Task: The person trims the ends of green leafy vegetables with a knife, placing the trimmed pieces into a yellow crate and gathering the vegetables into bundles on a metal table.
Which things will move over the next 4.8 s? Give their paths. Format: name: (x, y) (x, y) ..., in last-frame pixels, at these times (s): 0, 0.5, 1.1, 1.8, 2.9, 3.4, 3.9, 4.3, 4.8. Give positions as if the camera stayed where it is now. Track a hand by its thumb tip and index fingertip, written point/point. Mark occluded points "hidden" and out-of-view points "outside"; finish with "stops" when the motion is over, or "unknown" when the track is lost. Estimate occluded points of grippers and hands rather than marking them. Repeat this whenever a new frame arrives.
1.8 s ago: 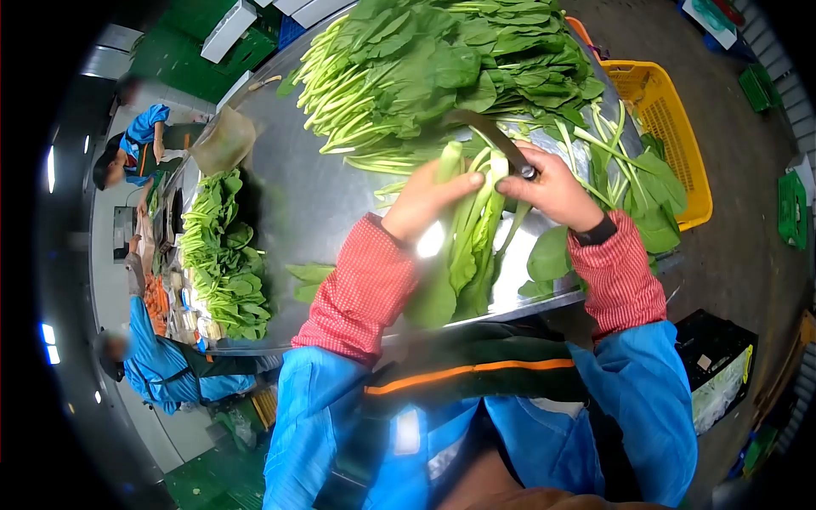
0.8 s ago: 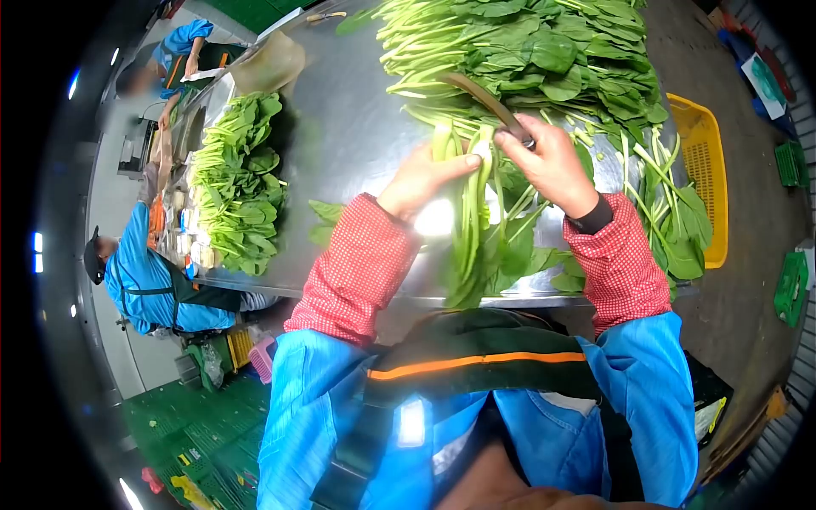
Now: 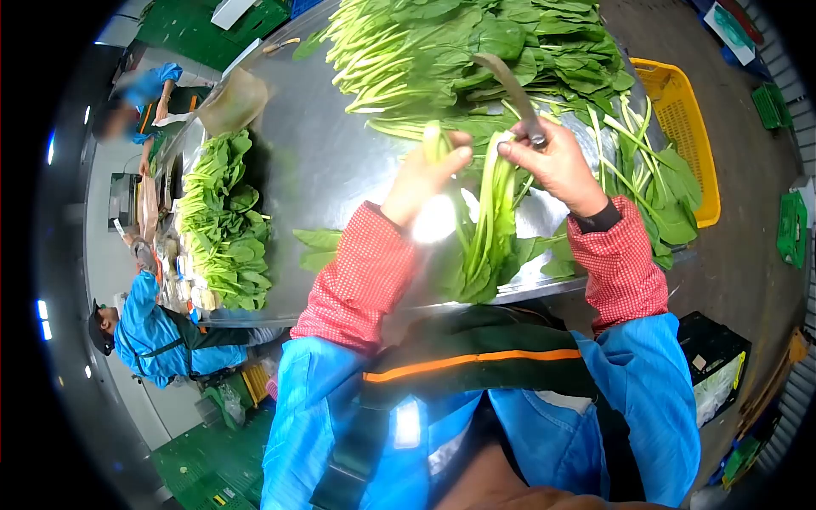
curved knife: (518, 96) (436, 94) hidden hidden (407, 152) (413, 136) (424, 110) (497, 86) (490, 80)
small bunch of leafy greens: (465, 210) (441, 205) (329, 259) (294, 279) stops
small bunch of leafy greens: hidden hidden hidden (428, 242) (353, 267) (348, 257) (394, 189) (440, 197) (420, 205)
left hand: (467, 151)/(466, 139) (451, 170)/(449, 135) (316, 247)/(288, 228) (436, 190)/(440, 177) (351, 209)/(349, 212) (344, 200)/(349, 194) (394, 139)/(389, 122) (454, 152)/(442, 127) (429, 144)/(414, 126)
right hand: (503, 148)/(510, 142) (436, 134)/(446, 122) (421, 256)/(424, 239) (505, 178)/(508, 171) (428, 166)/(433, 158) (407, 152)/(410, 147) (437, 130)/(440, 120) (501, 118)/(501, 110) (485, 132)/(489, 139)

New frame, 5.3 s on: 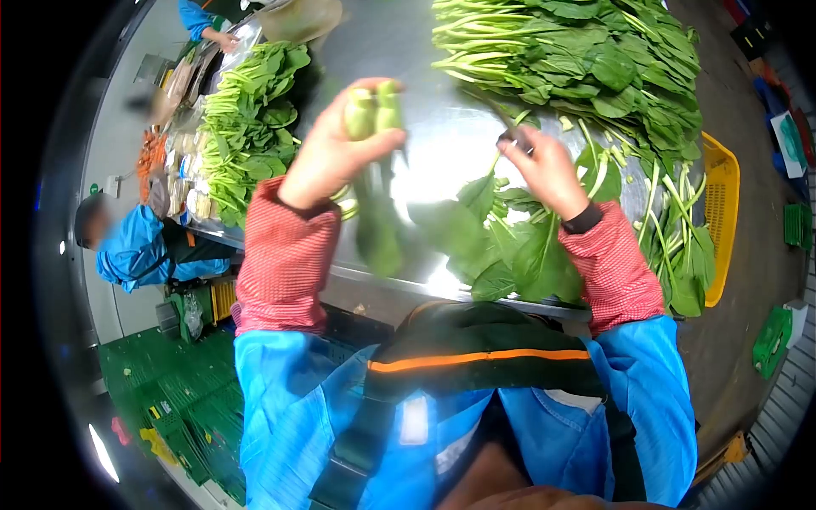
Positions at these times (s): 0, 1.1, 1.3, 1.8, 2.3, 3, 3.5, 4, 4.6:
curved knife: (502, 121) hidden hidden hidden (582, 22) (557, 161) (619, 181) (663, 199) (624, 154)
small bunch of leafy greens: (376, 172) (317, 205) stops
heap of loose leaves and stem trimmings: (673, 249) (648, 259) (682, 244) hidden hidden hidden hidden hidden hidden
large bunch of leafy greens: hidden hidden hidden hidden (557, 55) (507, 171) (486, 186) (532, 183) (532, 183)
left hand: (400, 136)/(399, 90) (461, 237)/(456, 208) (479, 213)/(476, 184) (519, 76)/(519, 88) (512, 57)/(528, 69) (429, 195)/(423, 191) (479, 173)/(463, 144) (452, 168)/(438, 137) (599, 181)/(594, 167)
right hand: (501, 146)/(510, 136) (635, 246)/(649, 240) (686, 235)/(697, 228) (636, 22)/(654, 11) (596, 44)/(602, 42) (554, 183)/(564, 174) (508, 181)/(507, 176) (638, 208)/(653, 207) (607, 180)/(605, 184)

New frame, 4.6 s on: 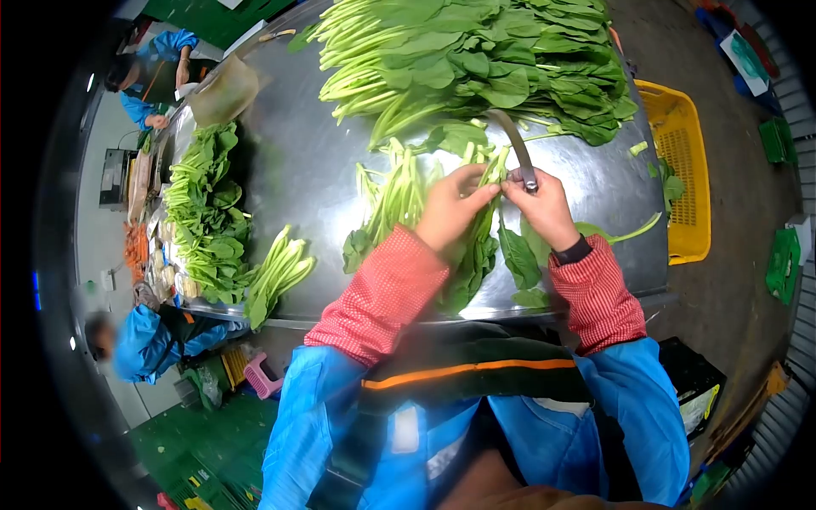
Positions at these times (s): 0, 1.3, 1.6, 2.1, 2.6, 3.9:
curved knife: (519, 147) (493, 146) (535, 138) (559, 175) (590, 171) (512, 153)
small bunch of leafy greens: (477, 236) (441, 247) (454, 246) (491, 229) (525, 253) (492, 241)
left hand: (494, 187)/(491, 172) (441, 187)/(444, 195) (470, 188)/(466, 176) (495, 175)/(485, 166) (518, 192)/(518, 183) (498, 206)/(493, 189)
right hand: (505, 182)/(508, 186) (494, 160)/(505, 162) (534, 166)/(538, 165) (565, 196)/(569, 194) (580, 197)/(580, 193) (507, 188)/(515, 183)

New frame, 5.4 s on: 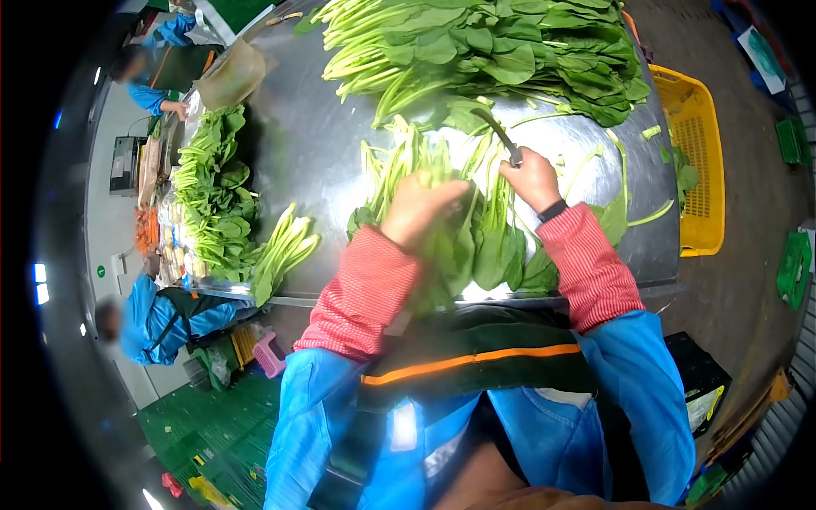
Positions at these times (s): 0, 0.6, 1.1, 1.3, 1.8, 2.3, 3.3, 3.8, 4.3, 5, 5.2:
curved knife: (502, 136) (544, 172) (600, 122) (513, 133) (479, 134) (471, 135) (509, 131) (468, 141) (463, 119) (499, 163) (494, 153)
small bunch of leafy greens: (436, 236) (489, 241) (473, 227) (486, 230) (287, 244) (293, 265) stops
small bunch of leafy greens: hidden hidden hidden hidden hidden (445, 210) (495, 238) (387, 250) (409, 228) (446, 221) (456, 235)
left hand: (464, 184)/(459, 178) (526, 211)/(523, 185) (505, 186)/(491, 145) (512, 208)/(505, 150) (311, 229)/(297, 205) (457, 162)/(446, 129) (508, 193)/(506, 156) (374, 190)/(384, 187) (426, 180)/(419, 161) (462, 175)/(457, 161) (465, 186)/(469, 167)
right hand: (502, 162)/(514, 162) (561, 185)/(569, 177) (572, 164)/(581, 172) (508, 183)/(508, 170) (473, 157)/(488, 168) (464, 172)/(470, 172) (505, 172)/(520, 172) (472, 170)/(486, 154) (465, 154)/(473, 150) (511, 179)/(518, 175) (524, 173)/(529, 167)

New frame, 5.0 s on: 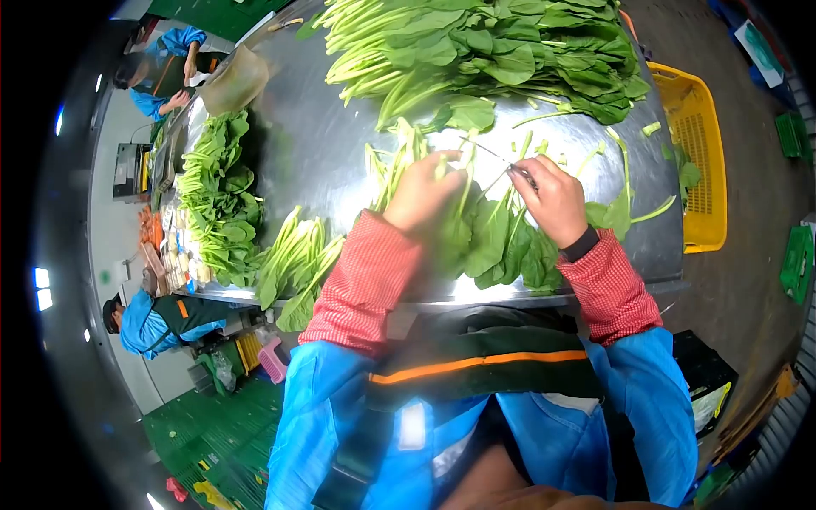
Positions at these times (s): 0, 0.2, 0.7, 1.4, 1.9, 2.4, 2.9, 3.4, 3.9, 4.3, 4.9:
curved knife: (502, 161) (497, 152) (487, 134) (443, 142) (502, 139) (443, 170) (405, 142) (453, 160) (544, 101) (437, 123) (395, 141)
small bunch of leafy greens: (451, 219) (462, 232) (399, 232) (426, 219) (442, 232) (440, 252) (358, 239) (418, 241) (440, 230) (436, 232) (295, 262)
left hand: (466, 174)/(461, 160) (470, 183)/(473, 165) (384, 189)/(402, 177) (435, 188)/(429, 174) (459, 190)/(459, 182) (460, 215)/(464, 191) (359, 205)/(356, 195) (442, 184)/(442, 166) (464, 188)/(453, 171) (442, 199)/(439, 160) (318, 238)/(291, 214)
right hand: (515, 176)/(522, 172) (527, 171)/(531, 165) (487, 166)/(494, 165) (447, 177)/(455, 171) (496, 170)/(496, 167) (449, 201)/(454, 208) (406, 168)/(418, 162) (474, 162)/(487, 158) (529, 147)/(531, 156) (440, 164)/(445, 164) (396, 164)/(419, 161)

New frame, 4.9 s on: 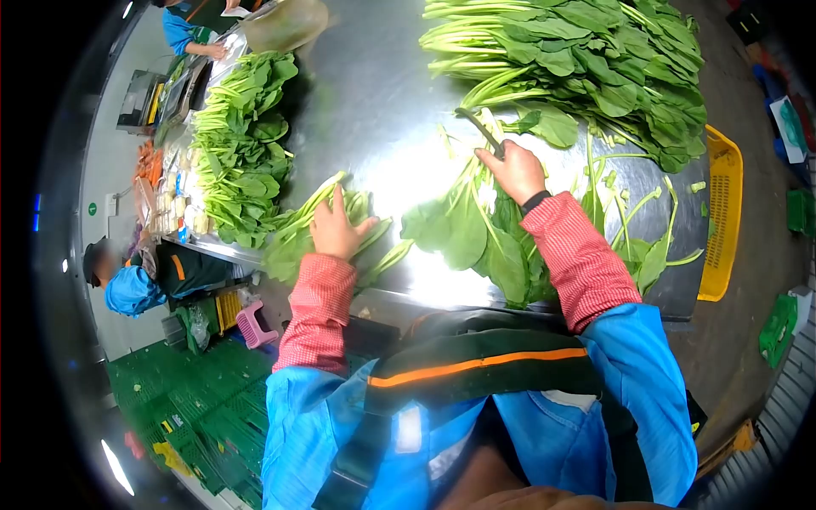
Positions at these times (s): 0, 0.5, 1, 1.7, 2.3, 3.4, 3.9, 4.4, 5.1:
curved knife: (485, 133) (514, 138) (598, 164) (543, 171) (520, 147) (644, 127) (617, 121) (602, 121) (525, 155)
small bunch of leafy greens: hidden (481, 225) (515, 243) (540, 250) (457, 212) (548, 201) (552, 192) (565, 202) (381, 189)
left hand: (367, 213)/(342, 181) (500, 179)/(496, 160) (538, 189)/(546, 178) (539, 229)/(536, 190) (459, 157)/(463, 160) (580, 169)/(574, 166) (566, 158)/(561, 156) (586, 183)/(580, 134) (382, 170)/(387, 152)
right hand: (482, 157)/(503, 160) (512, 168)/(520, 167) (602, 186)/(608, 189) (548, 203)/(546, 204) (522, 178)/(532, 172) (621, 170)/(615, 162) (608, 164)/(604, 149) (591, 158)/(595, 168) (523, 187)/(528, 175)

